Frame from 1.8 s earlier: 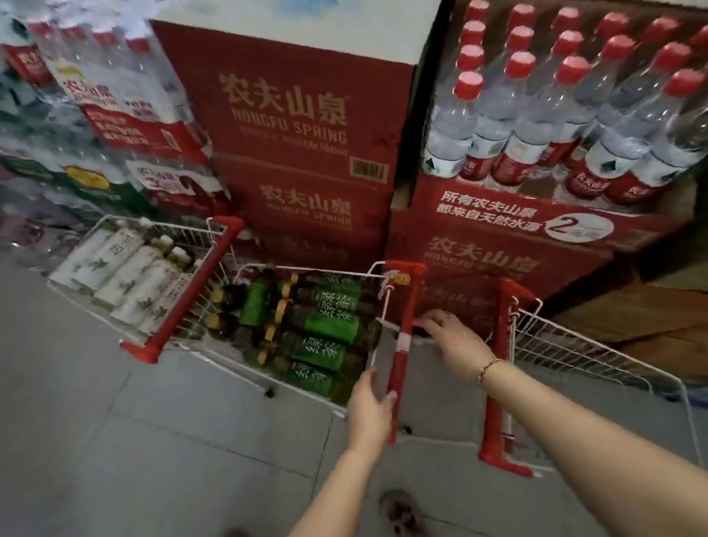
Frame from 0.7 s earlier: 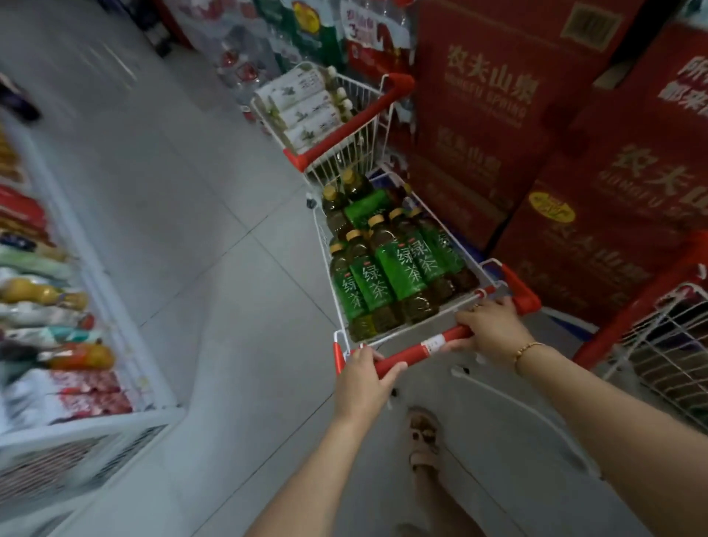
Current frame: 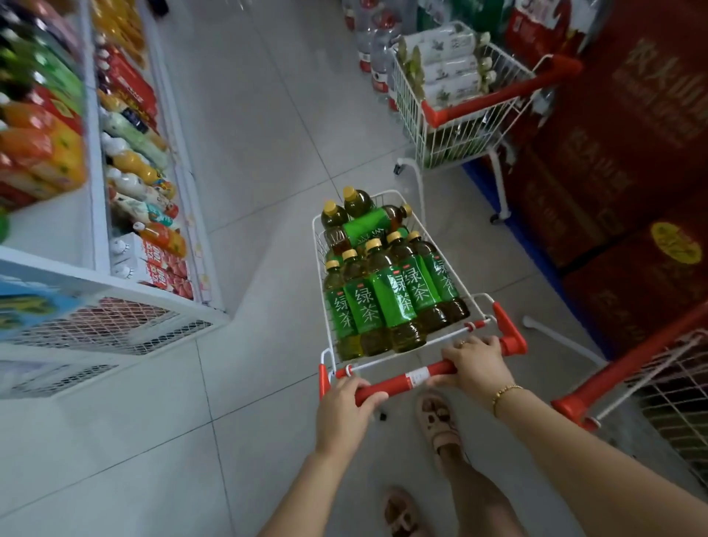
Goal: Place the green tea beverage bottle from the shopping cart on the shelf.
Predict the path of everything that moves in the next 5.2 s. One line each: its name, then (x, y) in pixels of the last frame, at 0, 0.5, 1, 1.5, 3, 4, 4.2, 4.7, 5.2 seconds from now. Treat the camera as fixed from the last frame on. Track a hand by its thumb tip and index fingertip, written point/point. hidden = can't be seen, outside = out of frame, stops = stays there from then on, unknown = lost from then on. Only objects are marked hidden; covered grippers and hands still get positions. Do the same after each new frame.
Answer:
white shopping cart with red handle: (393, 293) (318, 223) (241, 174) (174, 136) (151, 127) stops
green tea bottle with yellow cap: (393, 296) (393, 296) (393, 296) (393, 296) (157, 122) outside outside outside outside
green tea bottle with yellow cap: (364, 304) (364, 304) (364, 304) (364, 304) (144, 146) outside outside outside outside
left hand: (387, 389)/(375, 388) (312, 301)/(304, 302) (234, 243)/(226, 244) (167, 196)/(162, 200) (149, 138)/(141, 143) outside outside outside outside
right hand: (426, 383)/(438, 361) (345, 288)/(369, 279) (264, 227)/(291, 222) (191, 181)/(223, 181) (138, 122)/(157, 111) outside outside outside outside

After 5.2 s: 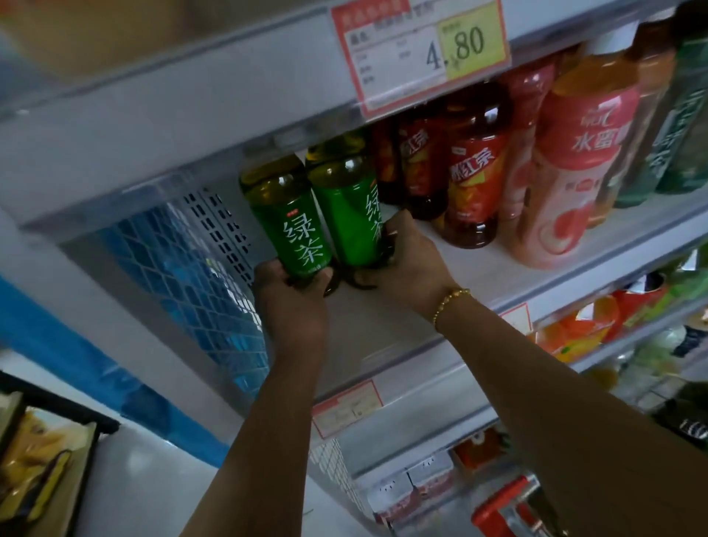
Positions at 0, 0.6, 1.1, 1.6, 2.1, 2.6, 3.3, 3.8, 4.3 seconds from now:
green tea bottle with yellow cap: (350, 210) (313, 174) (304, 166) (318, 195) (318, 195) (318, 195) (318, 195) (318, 195) hidden
green tea bottle with yellow cap: (291, 225) (265, 186) (260, 181) (285, 209) stops
green tea bottle with yellow cap: outside outside outside outside outside outside outside outside (430, 219)
green tea bottle with yellow cap: outside outside outside outside outside outside outside (547, 288) (341, 248)
left hand: (327, 270)/(296, 259) (296, 229)/(272, 229) (289, 224)/(274, 224) (330, 279)/(319, 287) (666, 486)/(650, 482) outside/(635, 511) outside (562, 358)/(496, 284) (382, 276)/(330, 258)
right hand: (353, 275)/(384, 236) (317, 229)/(356, 206) (309, 220)/(347, 205) (337, 259)/(350, 244) outside outside outside (696, 432)/outside (399, 282)/(439, 225)

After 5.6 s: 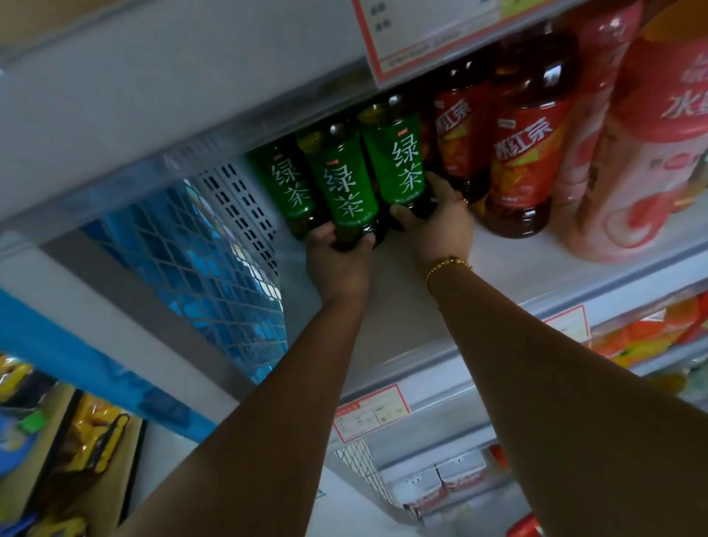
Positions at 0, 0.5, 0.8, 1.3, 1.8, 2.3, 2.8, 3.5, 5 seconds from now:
green tea bottle with yellow cap: (684, 507) (684, 507) (684, 507) (684, 507) (694, 507) outside outside (317, 239) (293, 214)
green tea bottle with yellow cap: hidden hidden hidden outside outside outside outside (460, 194) (419, 177)
left hand: (369, 236)/(333, 226) (374, 241)/(341, 232) (459, 273)/(471, 311) outside/(703, 511) outside/(636, 495) outside outside/(635, 420) (368, 281)/(315, 252) (403, 324)/(399, 308)
right hand: (397, 204)/(428, 167) (403, 222)/(420, 190) (577, 240)/(594, 295) outside outside outside outside (441, 256)/(501, 192) (428, 233)/(463, 205)

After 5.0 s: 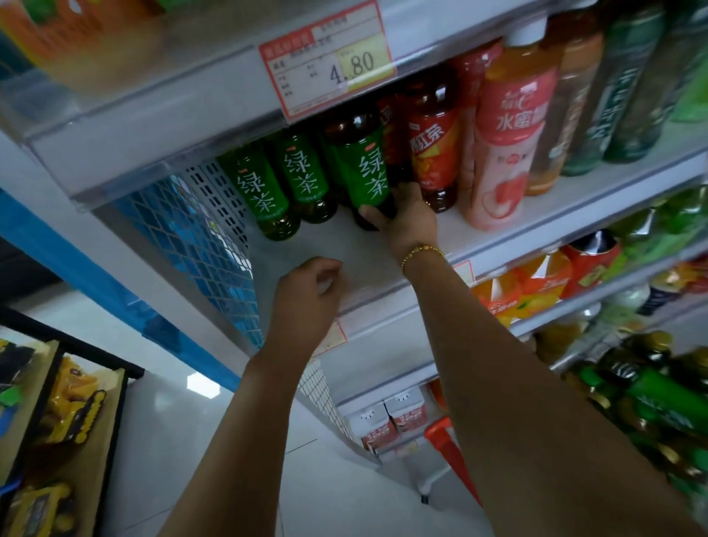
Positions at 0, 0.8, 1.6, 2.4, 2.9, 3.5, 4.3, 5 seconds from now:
green tea bottle with yellow cap: hidden (578, 442) (598, 421) (303, 232) (275, 227) (271, 211) stops
green tea bottle with yellow cap: hidden (631, 503) (657, 493) (394, 221) (332, 206) (320, 189) (315, 192) (315, 192)
left hand: (342, 274)/(341, 264) (577, 467)/(564, 440) (612, 457)/(588, 434) (335, 265)/(287, 234) (311, 258)/(262, 233) (308, 250)/(270, 231) (353, 288)/(353, 296) (559, 413)/(544, 380)
right hand: (364, 207)/(393, 187) (630, 520)/(648, 527) (626, 493)/(669, 508) (371, 253)/(414, 190) (322, 229)/(350, 188) (329, 232)/(351, 201) (412, 250)/(415, 266) (676, 408)/(666, 414)

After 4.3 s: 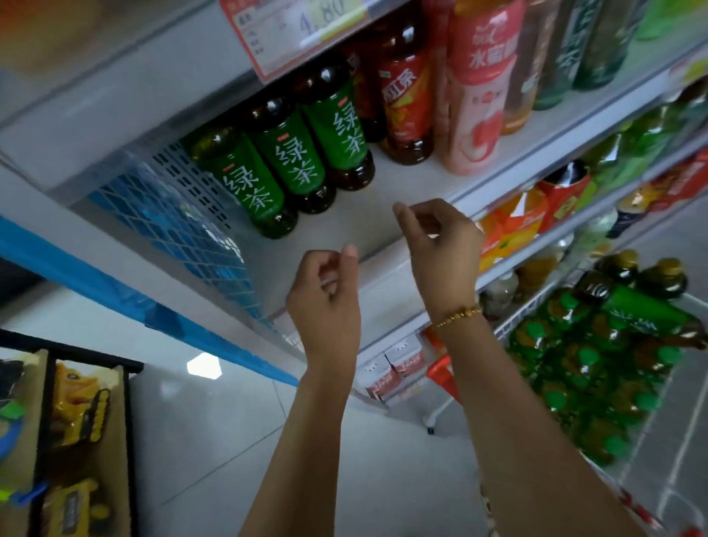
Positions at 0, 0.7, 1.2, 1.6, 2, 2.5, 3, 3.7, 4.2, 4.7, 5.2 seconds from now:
green tea bottle with yellow cap: (644, 312) (636, 314) (622, 315) (608, 293) (560, 277) (536, 281) (407, 233) (321, 206) (329, 194) (319, 190) (279, 209)
green tea bottle with yellow cap: (662, 280) (662, 280) (662, 280) (662, 280) (660, 291) outside (693, 210) (372, 147) (368, 146) (359, 145) (360, 155)
left hand: (348, 249)/(349, 257) (544, 338)/(529, 312) (585, 323)/(569, 279) (628, 300)/(612, 268) (606, 279)/(587, 259) (591, 290)/(570, 260) (524, 251)/(468, 180) (334, 215)/(299, 174) (350, 230)/(320, 216) (329, 221)/(307, 201) (509, 278)/(495, 296)
right hand: (400, 205)/(404, 221) (644, 318)/(636, 324) (640, 295)/(649, 307) (613, 284)/(633, 278) (636, 305)/(670, 286) (687, 316)/outside (665, 225)/(665, 196) (351, 176)/(383, 114) (373, 210)/(392, 151) (359, 200)/(390, 146) (557, 277)/(561, 290)

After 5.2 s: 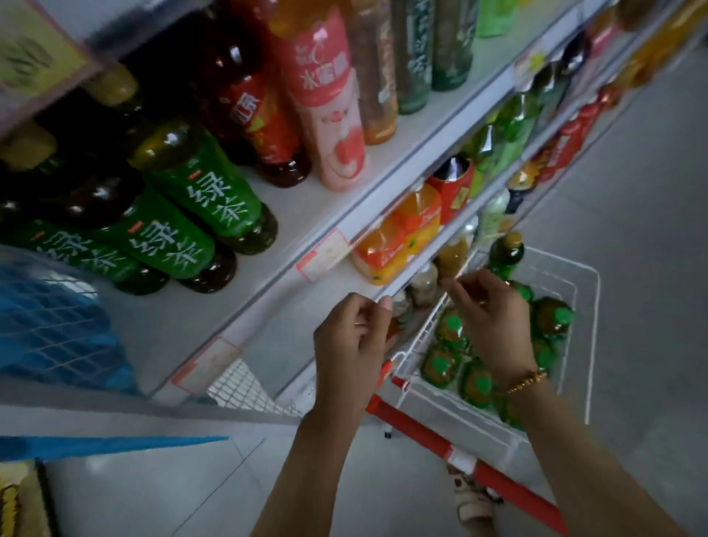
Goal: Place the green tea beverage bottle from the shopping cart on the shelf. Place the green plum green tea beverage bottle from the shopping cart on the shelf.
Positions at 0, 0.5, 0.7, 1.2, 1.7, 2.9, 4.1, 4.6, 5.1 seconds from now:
white shopping cart with red handle: (498, 365) (498, 365) (498, 365) (498, 365) (498, 365) (498, 365) (512, 370) (575, 402) (612, 391)
green tea bottle with yellow cap: (506, 255) (506, 255) (508, 254) (517, 260) (515, 229) (116, 269) (167, 303) hidden hidden
left hand: (393, 299)/(386, 317) (460, 335)/(440, 303) (444, 337)/(427, 312) (453, 334)/(434, 311) (545, 285)/(496, 246) (146, 301)/(104, 284) (399, 438)/(394, 427) (507, 425)/(498, 428) (522, 394)/(512, 376)
right hand: (445, 281)/(452, 293) (517, 276)/(537, 253) (500, 265)/(518, 235) (505, 269)/(528, 243) (512, 209)/(528, 172) (287, 279)/(273, 259) (457, 474)/(456, 467) outside (633, 467)/(639, 460)

